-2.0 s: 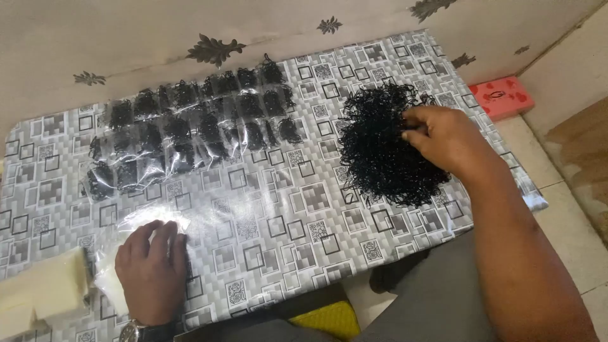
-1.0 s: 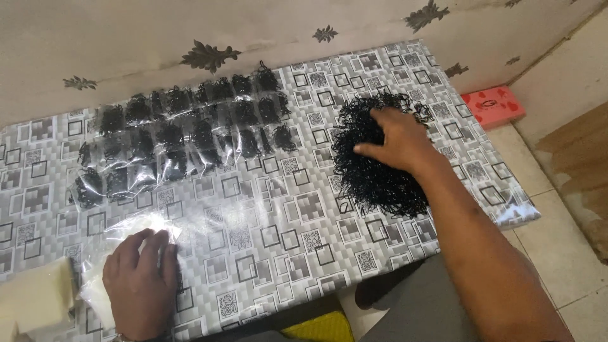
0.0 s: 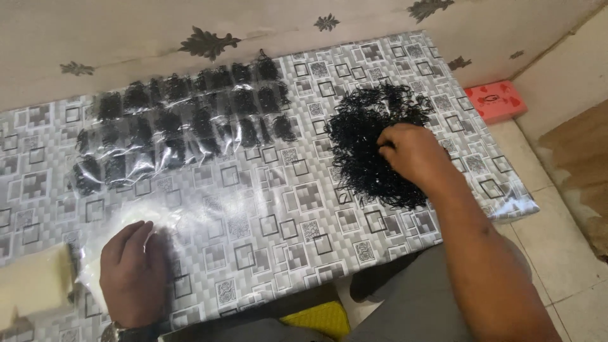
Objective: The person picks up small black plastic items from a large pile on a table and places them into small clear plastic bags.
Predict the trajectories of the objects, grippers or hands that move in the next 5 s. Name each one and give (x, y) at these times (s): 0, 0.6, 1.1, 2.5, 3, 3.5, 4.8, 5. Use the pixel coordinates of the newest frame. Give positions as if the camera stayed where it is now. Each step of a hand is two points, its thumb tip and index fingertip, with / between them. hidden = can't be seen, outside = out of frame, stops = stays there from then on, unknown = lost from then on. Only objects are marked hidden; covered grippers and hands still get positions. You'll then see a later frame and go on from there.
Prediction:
small clear plastic bag: hidden (158, 235) (199, 220) (293, 170) (289, 168) (284, 165) (303, 197) (301, 200)
left hand: (153, 237)/(148, 225) (146, 246)/(142, 238) (195, 220)/(195, 216) (297, 171)/(295, 163) (287, 168)/(290, 163) (291, 179)/(295, 171) (303, 191)/(299, 200) (294, 192)/(296, 202)
right hand: (382, 151)/(379, 144) (377, 163)/(382, 136) (380, 149)/(381, 136) (306, 176)/(298, 161) unknown

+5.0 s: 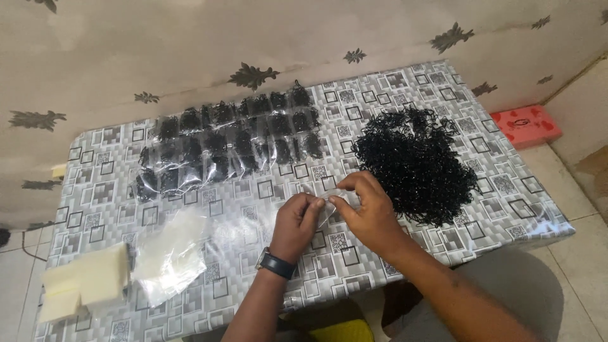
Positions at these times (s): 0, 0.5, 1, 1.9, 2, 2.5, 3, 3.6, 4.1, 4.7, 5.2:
small clear plastic bag: (328, 207) (327, 215) (321, 206) (318, 204) (317, 204) (316, 208) (322, 209) (294, 200) (315, 201) stops
pinch of black elastic bands: hidden hidden hidden hidden hidden hidden hidden hidden (332, 181) (324, 191) hidden
left hand: (322, 199)/(323, 210) (323, 204)/(324, 211) (329, 220)/(325, 188) (322, 215)/(321, 190) (319, 214)/(318, 187) (327, 220)/(320, 184) (330, 218)/(329, 187) (312, 204)/(294, 176) (324, 211)/(309, 179) stops
right hand: (333, 199)/(338, 190) (337, 207)/(336, 207) (333, 206)/(330, 199) (326, 206)/(320, 199) (325, 208)/(320, 197) (332, 209)/(319, 205) (333, 212)/(319, 204) (400, 180)/(401, 174) (338, 187)/(335, 178) (331, 192)/(324, 189) (334, 182)/(325, 181)

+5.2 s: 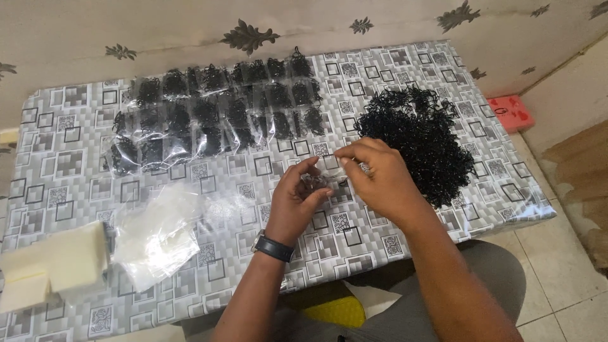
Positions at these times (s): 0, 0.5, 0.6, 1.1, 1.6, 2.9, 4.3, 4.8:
small clear plastic bag: (319, 180) (291, 177) (294, 176) (313, 186) (317, 184) (315, 183) (300, 177) (306, 180)
pinch of black elastic bands: hidden hidden hidden (385, 163) (337, 172) (333, 175) hidden hidden
left hand: (330, 190)/(315, 158) (310, 178)/(283, 149) (313, 180)/(287, 151) (330, 193)/(313, 160) (335, 196)/(319, 160) (331, 193)/(315, 158) (319, 184)/(297, 155) (323, 188)/(303, 157)
right hand: (346, 161)/(335, 160) (336, 198)/(334, 184) (363, 191)/(364, 177) (388, 166)/(387, 160) (345, 175)/(341, 168) (355, 174)/(350, 167) (344, 174)/(338, 164) (394, 157)/(394, 152)

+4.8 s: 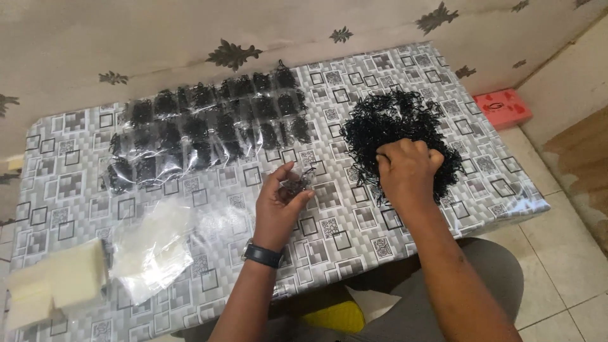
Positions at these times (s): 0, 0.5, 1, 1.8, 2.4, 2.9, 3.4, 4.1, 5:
small clear plastic bag: (294, 185) (301, 187) (297, 187) (299, 188) (309, 189) (302, 194) (311, 193) stops
left hand: (311, 192)/(290, 163) (320, 198)/(302, 164) (315, 194)/(295, 163) (317, 196)/(300, 163) (317, 201)/(304, 169) (310, 197)/(295, 165) (302, 191)/(298, 170) (310, 194)/(299, 171) (315, 201)/(306, 174)
right hand: (382, 157)/(380, 153) (324, 171)/(319, 165) (384, 161)/(387, 150) (326, 171)/(320, 172) (321, 180)/(307, 173) (388, 167)/(385, 159) (314, 204)/(317, 195) (315, 196)/(316, 196) (319, 191)/(321, 192)

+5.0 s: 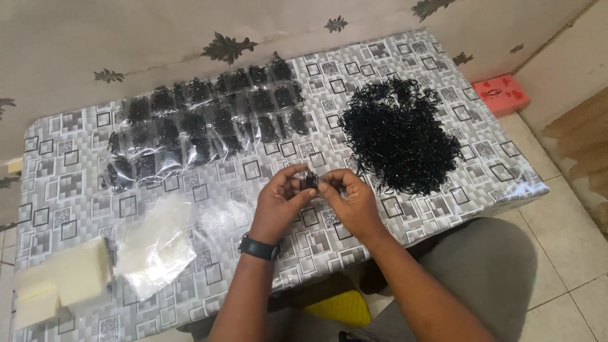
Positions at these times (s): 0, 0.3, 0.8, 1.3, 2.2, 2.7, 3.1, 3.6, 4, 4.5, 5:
pinch of black elastic bands: hidden hidden hidden (354, 158) (323, 175) (319, 175) hidden hidden hidden hidden hidden
left hand: (315, 193)/(305, 166) (315, 191)/(307, 169) (313, 189)/(307, 173) (317, 196)/(309, 172) (321, 198)/(317, 173) (319, 197)/(311, 170) (319, 197)/(312, 170) (319, 196)/(310, 168) (318, 195)/(310, 168) (309, 188)/(302, 170) (317, 196)/(310, 171)
right hand: (318, 183)/(321, 184) (323, 183)/(324, 185) (332, 180)/(329, 177) (359, 161)/(358, 155) (332, 171)/(326, 170) (337, 171)/(321, 167) (332, 171)/(321, 170) (332, 167)/(315, 160) (332, 176)/(315, 166) (332, 195)/(340, 177) (340, 159)/(339, 153)

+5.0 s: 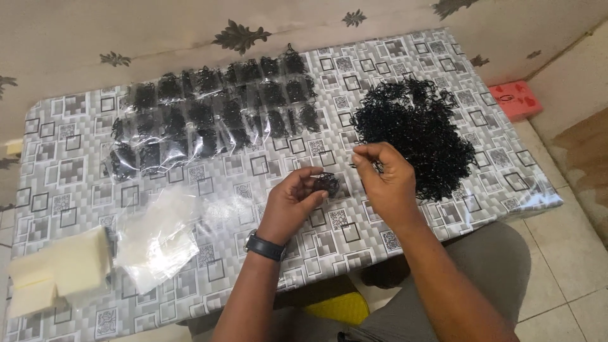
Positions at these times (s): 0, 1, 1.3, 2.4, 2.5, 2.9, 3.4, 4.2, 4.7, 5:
small clear plastic bag: (325, 184) (319, 175) (312, 173) (135, 158) (139, 157) (137, 160) (210, 109) hidden hidden hidden
left hand: (328, 195)/(322, 169) (315, 184)/(310, 164) (308, 179)/(303, 163) (126, 160)/(116, 151) (131, 158)/(118, 149) (130, 159)/(118, 149) (205, 110)/(185, 91) (238, 133)/(238, 112) (234, 203)/(229, 183) (186, 239)/(175, 224)
right hand: (355, 158)/(354, 152) (353, 177)/(348, 165) (348, 185)/(354, 166) (346, 186)/(353, 170) (346, 186)/(353, 169) (346, 186)/(353, 170) (345, 187)/(352, 168) (330, 199)/(326, 180) (362, 181)/(366, 161) (393, 167)/(390, 162)

